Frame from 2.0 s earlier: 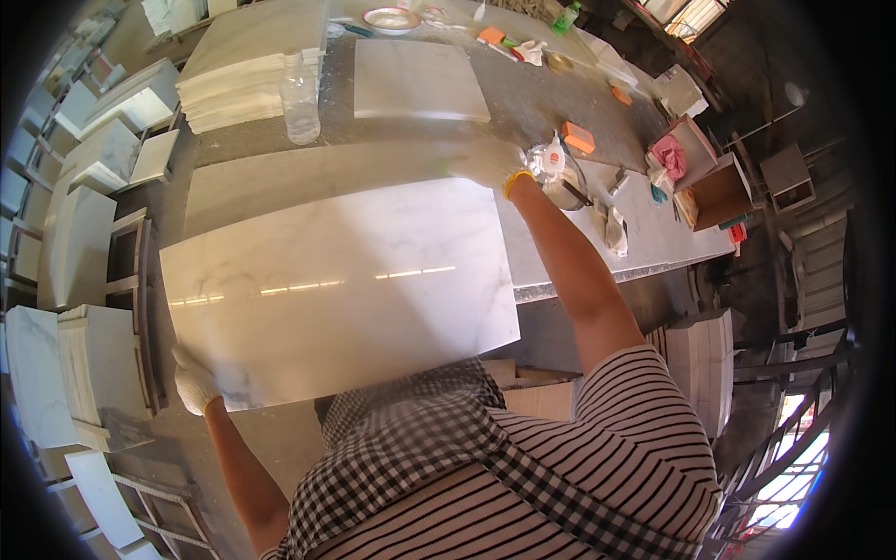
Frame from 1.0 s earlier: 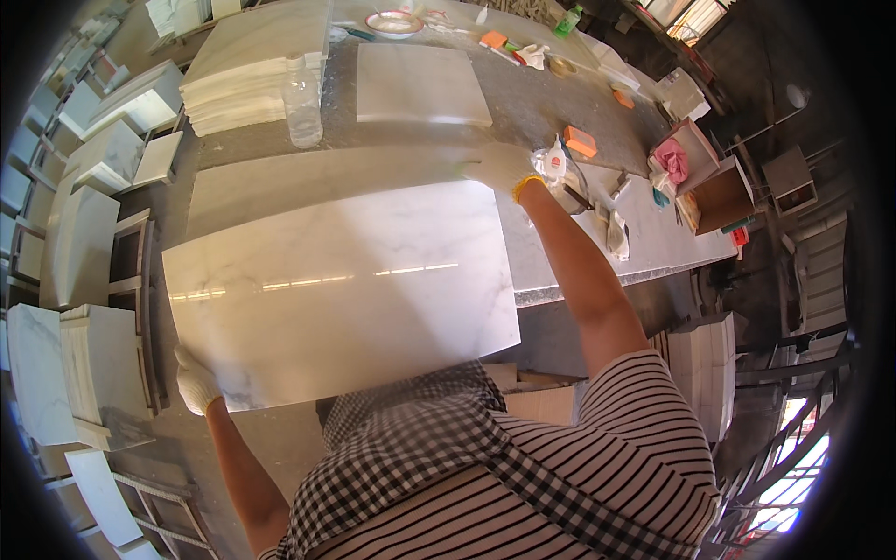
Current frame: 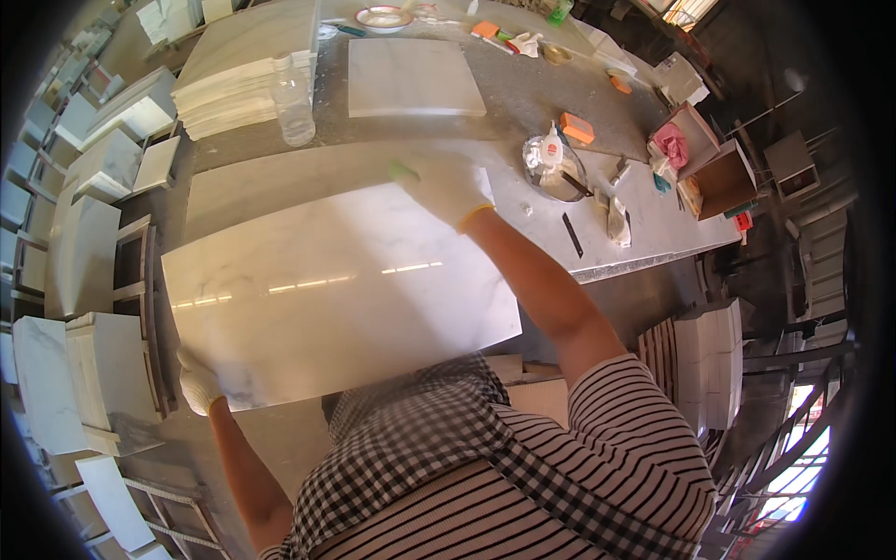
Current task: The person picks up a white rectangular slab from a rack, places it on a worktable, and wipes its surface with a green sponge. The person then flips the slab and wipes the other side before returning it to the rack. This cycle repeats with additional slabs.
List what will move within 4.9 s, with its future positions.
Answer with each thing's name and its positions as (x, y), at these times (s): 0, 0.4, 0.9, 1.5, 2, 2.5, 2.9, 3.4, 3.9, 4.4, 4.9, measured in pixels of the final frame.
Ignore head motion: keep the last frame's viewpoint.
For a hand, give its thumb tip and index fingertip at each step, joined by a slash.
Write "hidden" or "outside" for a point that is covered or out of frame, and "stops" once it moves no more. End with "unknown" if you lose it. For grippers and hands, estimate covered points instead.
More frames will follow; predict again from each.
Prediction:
green sponge pad: (403, 172) (478, 144) (446, 151) stops
small grey rubbing piece: (599, 199) (599, 199) (599, 199) (599, 199) (599, 199) (599, 199) (614, 179) (503, 173) (435, 208) (428, 214) (465, 134)
right hand: (402, 173)/(402, 156) (462, 141)/(467, 126) (415, 186)/(431, 151) (570, 221)/(574, 211) (593, 196)/(592, 185) (604, 188)/(604, 180) (608, 175)/(610, 167) (497, 179)/(501, 169) (447, 214)/(436, 208) (443, 220)/(430, 215) (470, 158)/(457, 148)

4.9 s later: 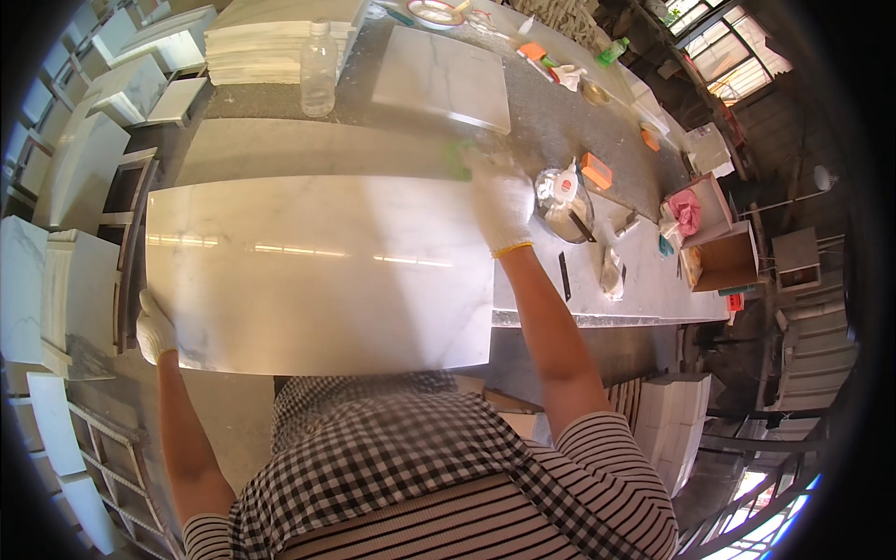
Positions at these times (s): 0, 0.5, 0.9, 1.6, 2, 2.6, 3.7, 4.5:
small grey rubbing piece: (483, 147) (427, 216) (488, 157) (469, 182) (410, 214) (619, 233) hidden hidden
right hand: (482, 172)/(472, 159) (443, 228)/(430, 218) (474, 176)/(458, 160) (458, 195)/(449, 182) (415, 232)/(407, 217) (614, 232)/(619, 215) (456, 259)/(480, 222) (476, 237)/(503, 207)

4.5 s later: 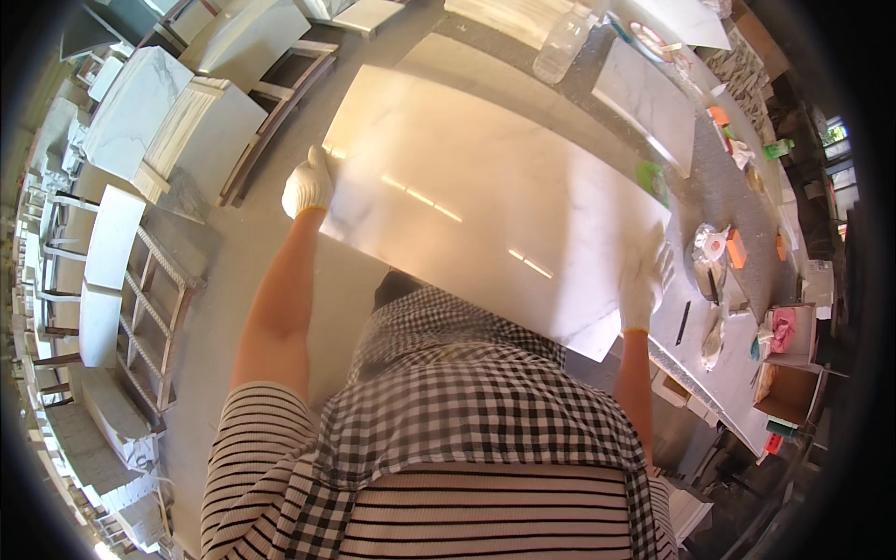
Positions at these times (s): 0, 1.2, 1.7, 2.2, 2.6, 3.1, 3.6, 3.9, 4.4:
glossy white marble slab: (483, 207) (498, 195) (488, 199) (479, 190) (472, 208) (370, 242) (289, 270) (243, 245) (207, 191)
left hand: (316, 144)/(316, 169) (360, 206)/(332, 175) (274, 169)/(266, 171) (347, 140)/(339, 158) (323, 178)/(334, 200) (227, 299)/(256, 292) (236, 385)/(238, 366) (226, 379)/(229, 360) (180, 339)/(189, 324)
right hand: (630, 252)/(661, 238) (660, 209)/(649, 212) (662, 211)/(653, 211) (672, 216)/(661, 213) (680, 218)/(668, 212) (584, 118)/(578, 134) (241, 93)/(260, 83) (187, 92)/(198, 80) (186, 43)/(200, 41)

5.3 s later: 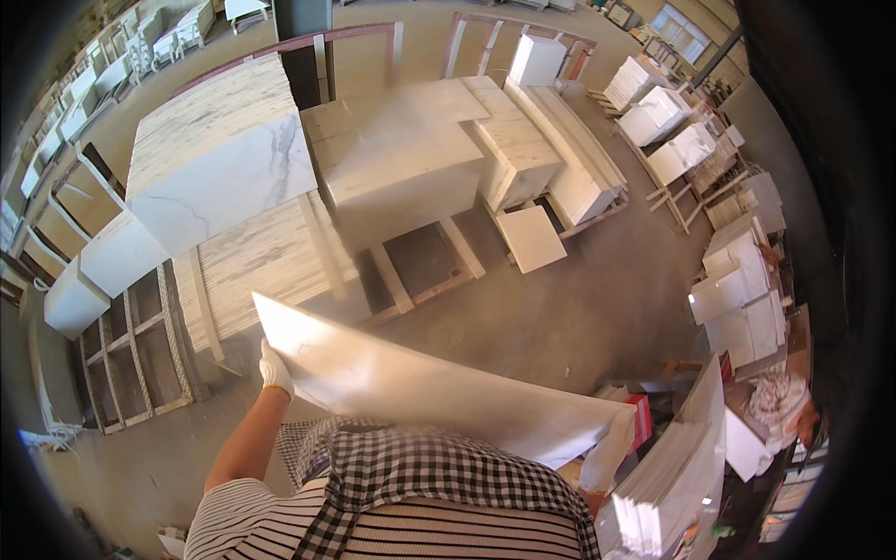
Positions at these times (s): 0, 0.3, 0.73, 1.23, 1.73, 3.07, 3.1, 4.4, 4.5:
glossy white marble slab: (434, 395) (492, 330) (504, 260) (468, 230) (444, 236) (435, 255) (435, 255) (413, 233) (413, 228)
left hand: (261, 336)/(279, 345) (316, 287)/(329, 304) (384, 247)/(381, 263) (383, 242)/(376, 248) (373, 266)/(363, 278) (396, 264)/(397, 268) (395, 263)/(396, 267) (374, 233)/(376, 236) (373, 228)/(376, 232)
right hand: (629, 411)/(615, 403) (665, 329)/(647, 327) (651, 252)/(636, 259) (587, 201)/(574, 214) (519, 181)/(521, 191) (520, 230)/(519, 235) (520, 229)/(519, 234) (498, 195)/(494, 205) (495, 186)/(490, 200)

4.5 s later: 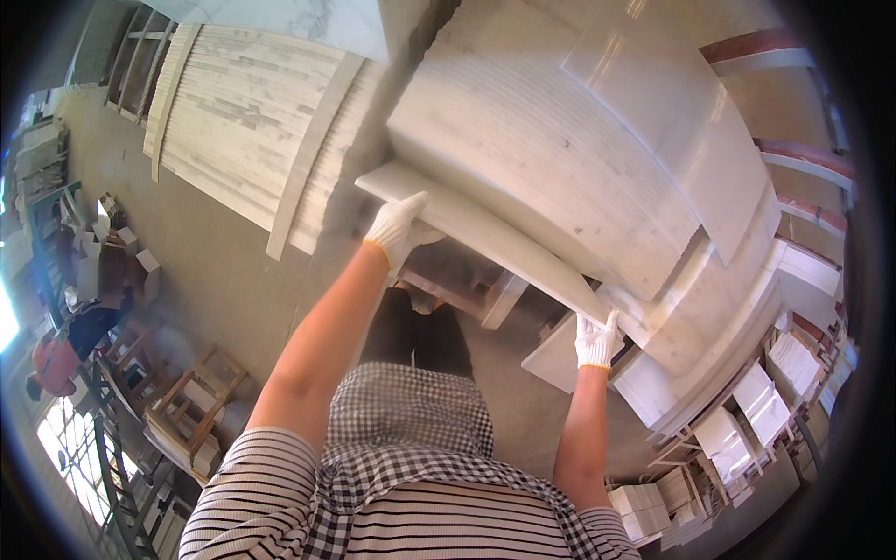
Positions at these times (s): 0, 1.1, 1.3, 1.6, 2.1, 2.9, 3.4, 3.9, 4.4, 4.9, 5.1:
glossy white marble slab: (487, 235) (489, 199) (489, 199) (489, 199) hidden hidden hidden hidden hidden hidden hidden
left hand: (428, 193)/(436, 193) (300, 344)/(313, 343) (285, 348)/(293, 345) (234, 360)/(245, 357) (196, 344)/(209, 346) (56, 282)/(59, 275) (20, 239)/(23, 234) (29, 199)/(34, 200) (48, 164)/(54, 169) (46, 143)/(51, 147) (47, 132)/(51, 134)
right hand: (619, 309)/(601, 300) (541, 297)/(538, 302) (487, 303)/(491, 310) (388, 275)/(406, 280) (256, 186)/(260, 189) (24, 247)/(34, 250) (17, 229)/(27, 233) (27, 192)/(36, 197) (62, 126)/(64, 133) (94, 110)/(91, 118) (95, 105)/(95, 112)

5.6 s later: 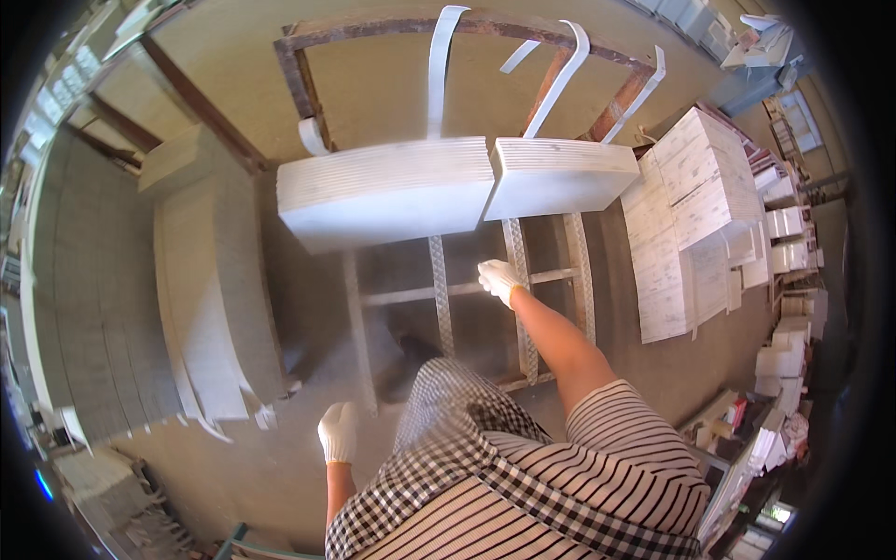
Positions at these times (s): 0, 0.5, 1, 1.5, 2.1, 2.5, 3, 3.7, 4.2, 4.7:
matte white marble slab: (388, 220) (388, 220) (383, 220) (391, 223) (396, 271) (420, 271) (378, 319) (341, 451) (393, 513) (506, 551)
left hand: (348, 406)/(350, 409) (292, 260)/(281, 261) (287, 216)/(290, 224) (288, 224)/(290, 231) (314, 275)/(310, 267) (328, 282)/(318, 284) (291, 353)/(293, 368) (341, 554)/(348, 544) outside (596, 549)/(600, 532)
right hand: (479, 265)/(478, 273) (496, 189)/(510, 192) (500, 188)/(507, 191) (503, 195)/(509, 196) (521, 246)/(522, 242) (536, 245)/(539, 248) (540, 245)/(537, 244) (295, 224)/(296, 229) (202, 429)/(215, 424) outside

